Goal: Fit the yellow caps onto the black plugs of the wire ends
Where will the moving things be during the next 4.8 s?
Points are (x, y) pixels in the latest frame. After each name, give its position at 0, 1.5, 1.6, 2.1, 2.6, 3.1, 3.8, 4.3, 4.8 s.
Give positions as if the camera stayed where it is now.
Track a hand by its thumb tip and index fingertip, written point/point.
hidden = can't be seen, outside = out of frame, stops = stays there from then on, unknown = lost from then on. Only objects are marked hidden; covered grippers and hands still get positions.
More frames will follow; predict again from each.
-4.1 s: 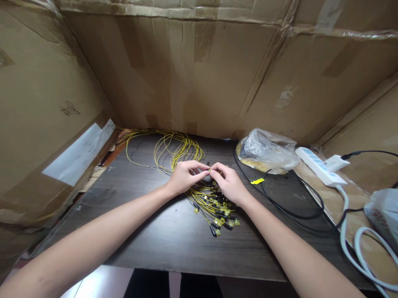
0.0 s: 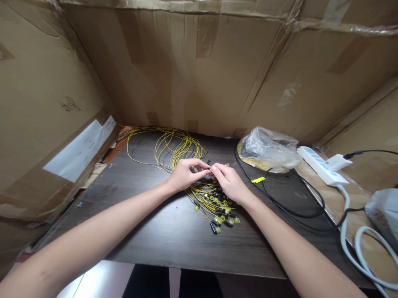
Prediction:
right hand: (211, 167)/(213, 178) (210, 168)/(208, 169) (209, 169)/(208, 169) (211, 167)/(210, 175) (210, 168)/(210, 174) stops

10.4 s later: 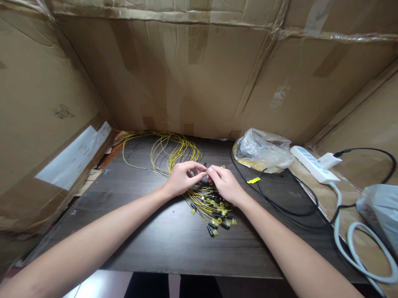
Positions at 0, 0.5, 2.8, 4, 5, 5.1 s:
right hand: (208, 169)/(209, 180) (207, 168)/(209, 179) (246, 173)/(226, 185) (207, 171)/(205, 174) stops

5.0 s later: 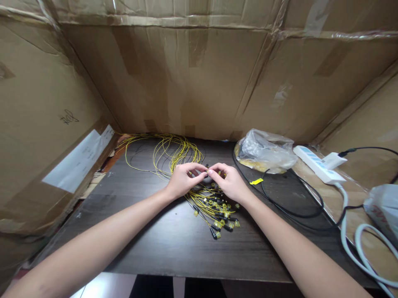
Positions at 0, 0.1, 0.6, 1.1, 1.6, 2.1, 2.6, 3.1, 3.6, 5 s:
right hand: (208, 171)/(207, 174) (209, 170)/(206, 174) (209, 169)/(209, 178) (209, 170)/(209, 177) (209, 169)/(209, 179) stops

